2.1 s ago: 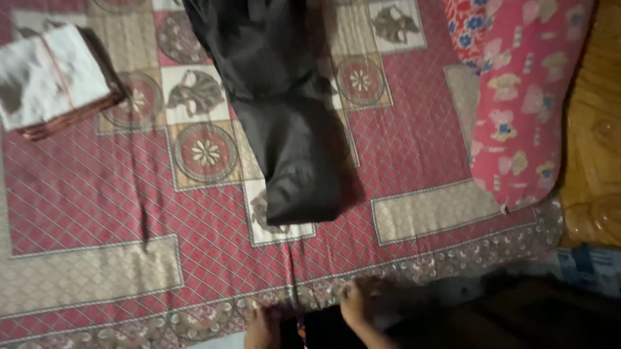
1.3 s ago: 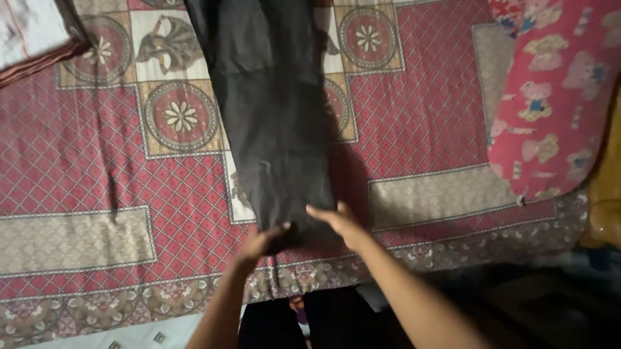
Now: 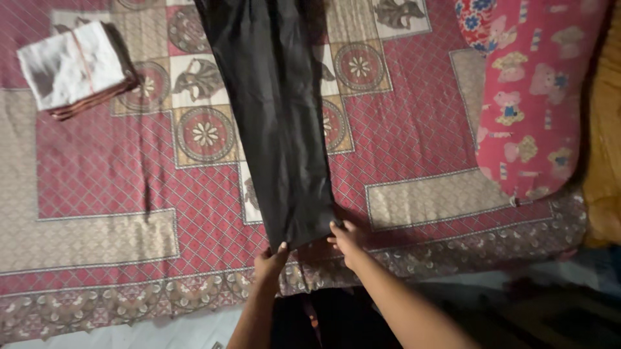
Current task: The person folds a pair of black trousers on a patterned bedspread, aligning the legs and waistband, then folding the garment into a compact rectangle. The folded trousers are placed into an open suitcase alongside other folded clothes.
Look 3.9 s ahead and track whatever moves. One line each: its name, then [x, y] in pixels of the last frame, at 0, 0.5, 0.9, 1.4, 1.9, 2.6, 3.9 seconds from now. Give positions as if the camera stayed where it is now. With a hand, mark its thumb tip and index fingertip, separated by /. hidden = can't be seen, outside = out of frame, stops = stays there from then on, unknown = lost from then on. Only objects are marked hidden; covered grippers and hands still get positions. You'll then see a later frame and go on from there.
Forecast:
black trousers: [276, 107] [271, 112] [266, 119] [261, 116] [259, 117] [248, 125] [250, 120]
left hand: [285, 244]/[279, 245] [256, 237]/[267, 239] [271, 262]/[264, 255] [264, 258]/[263, 261] [267, 262]/[265, 262] [243, 265]/[244, 250] [231, 243]/[238, 251]
right hand: [331, 222]/[337, 221] [323, 239]/[331, 237] [326, 242]/[330, 246] [330, 240]/[330, 245] [337, 236]/[339, 239] [311, 242]/[312, 233] [311, 236]/[310, 239]

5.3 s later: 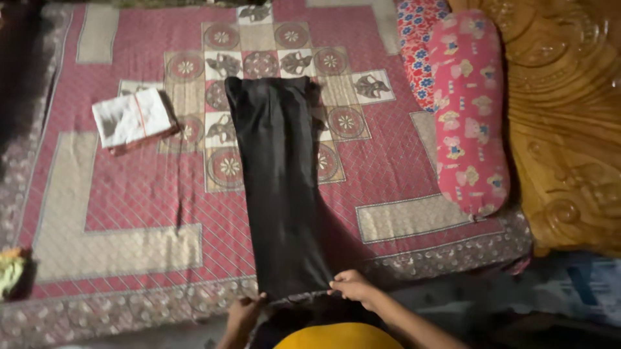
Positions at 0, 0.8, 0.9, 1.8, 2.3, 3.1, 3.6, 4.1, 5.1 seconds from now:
black trousers: [278, 174] [278, 156] [277, 155] [269, 147] [287, 159] [287, 159] [283, 159] [283, 134] [271, 107]
left hand: [265, 291]/[263, 303] [267, 291]/[266, 301] [266, 289]/[264, 298] [268, 266]/[264, 265] [292, 287]/[287, 292] [305, 258]/[297, 264] unknown
right hand: [330, 283]/[331, 288] [330, 281]/[334, 282] [330, 280]/[334, 274] [328, 250]/[323, 249] [334, 263]/[334, 265] [307, 189]/[308, 185] [308, 109]/[300, 117] [314, 83]/[310, 75] [325, 66]/[310, 57]

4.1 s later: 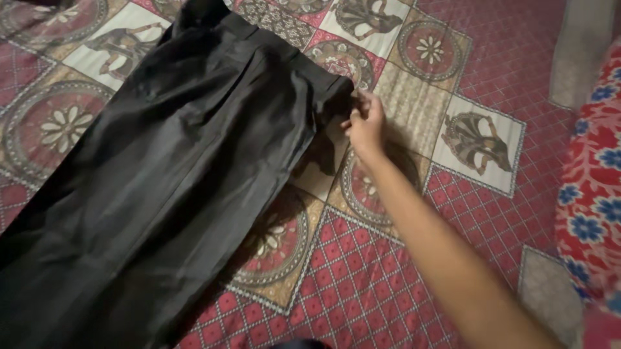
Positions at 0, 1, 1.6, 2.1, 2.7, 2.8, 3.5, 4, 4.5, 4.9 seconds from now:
black trousers: [165, 184] [232, 108] [227, 115] [206, 107] [212, 112] [213, 111] [208, 105] [208, 145] [189, 135] [205, 147]
left hand: [185, 312]/[149, 300] [269, 205]/[257, 180] [375, 100]/[356, 68] [356, 72]/[343, 66] [365, 114]/[365, 88] [355, 116]/[343, 83] [336, 100]/[316, 65] [323, 67]/[346, 61] [266, 55]/[277, 41] [257, 74]/[264, 48]
right hand: [353, 113]/[357, 95] [385, 95]/[372, 60] [377, 107]/[365, 83] [370, 78]/[353, 87] [352, 77]/[347, 81] [354, 84]/[352, 82] [362, 91]/[357, 84] [362, 87]/[340, 76] [345, 112]/[340, 101] [363, 126]/[362, 118]

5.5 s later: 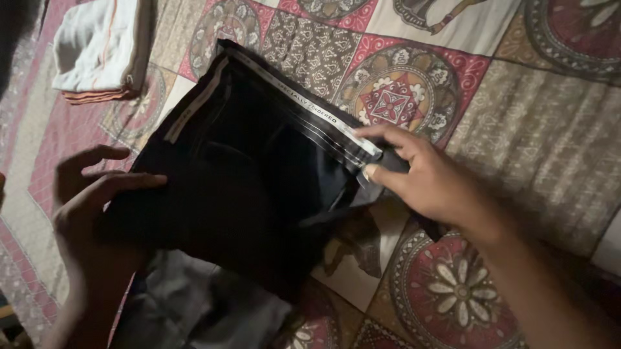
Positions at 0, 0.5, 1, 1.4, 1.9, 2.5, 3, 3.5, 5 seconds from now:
black trousers: [233, 218] [230, 219] [238, 216] [239, 219] [240, 227] [258, 215] [243, 202] [239, 177] [251, 173]
left hand: [157, 208]/[152, 175] [175, 207]/[179, 178] [196, 197]/[202, 176] [190, 192]/[208, 168] [220, 196]/[229, 167] [327, 132]/[342, 112] [263, 98]/[259, 72] [209, 64]/[205, 42] [208, 61]/[197, 32]
right hand: [364, 174]/[348, 134] [347, 161]/[345, 187] [349, 165]/[353, 178] [323, 157]/[342, 122] [323, 168]/[319, 155] [330, 138]/[336, 123] [339, 144]/[346, 134] [356, 133]/[351, 111] [360, 141]/[362, 118]

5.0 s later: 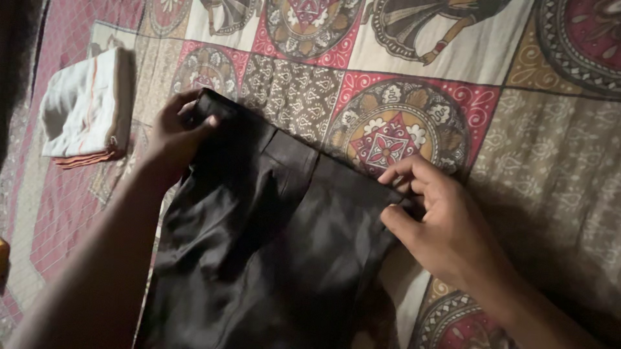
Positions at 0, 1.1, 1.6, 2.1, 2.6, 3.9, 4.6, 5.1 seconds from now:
black trousers: [267, 247] [244, 234] [232, 222] [252, 233] [238, 244] [251, 286] stops
left hand: [216, 125]/[203, 95] [167, 77]/[168, 99] [141, 60]/[137, 81] [232, 117]/[205, 102] [380, 210]/[344, 189] [415, 243]/[390, 212] [342, 338]/[299, 306] [279, 299]/[218, 270]
right hand: [383, 213]/[382, 186] [371, 184]/[372, 159] [357, 176]/[366, 148] [365, 180]/[374, 149] [374, 183]/[384, 160] [373, 206]/[361, 167] [383, 232]/[371, 174] [381, 236]/[372, 180]

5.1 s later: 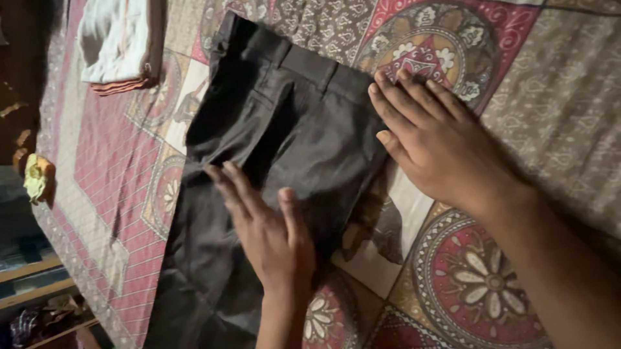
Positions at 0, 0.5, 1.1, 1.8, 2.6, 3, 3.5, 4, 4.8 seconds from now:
black trousers: [267, 179] [267, 179] [274, 166] [237, 159] [260, 226] [255, 261] [240, 269] [231, 271] [240, 265]
left hand: [283, 190]/[229, 165] [228, 130]/[181, 118] [208, 85]/[195, 85] [185, 2]/[180, 15] [185, 216]/[169, 188] [140, 293]/[154, 275] [153, 298]/[165, 283] [208, 290]/[189, 272] [229, 297]/[182, 261]
right hand: [379, 137]/[374, 86] [380, 129]/[377, 78] [373, 123]/[368, 72] [366, 104]/[362, 41] [388, 124]/[391, 79] [386, 154]/[378, 127] [398, 163]/[362, 151] [387, 160]/[355, 149] [385, 153]/[353, 147]

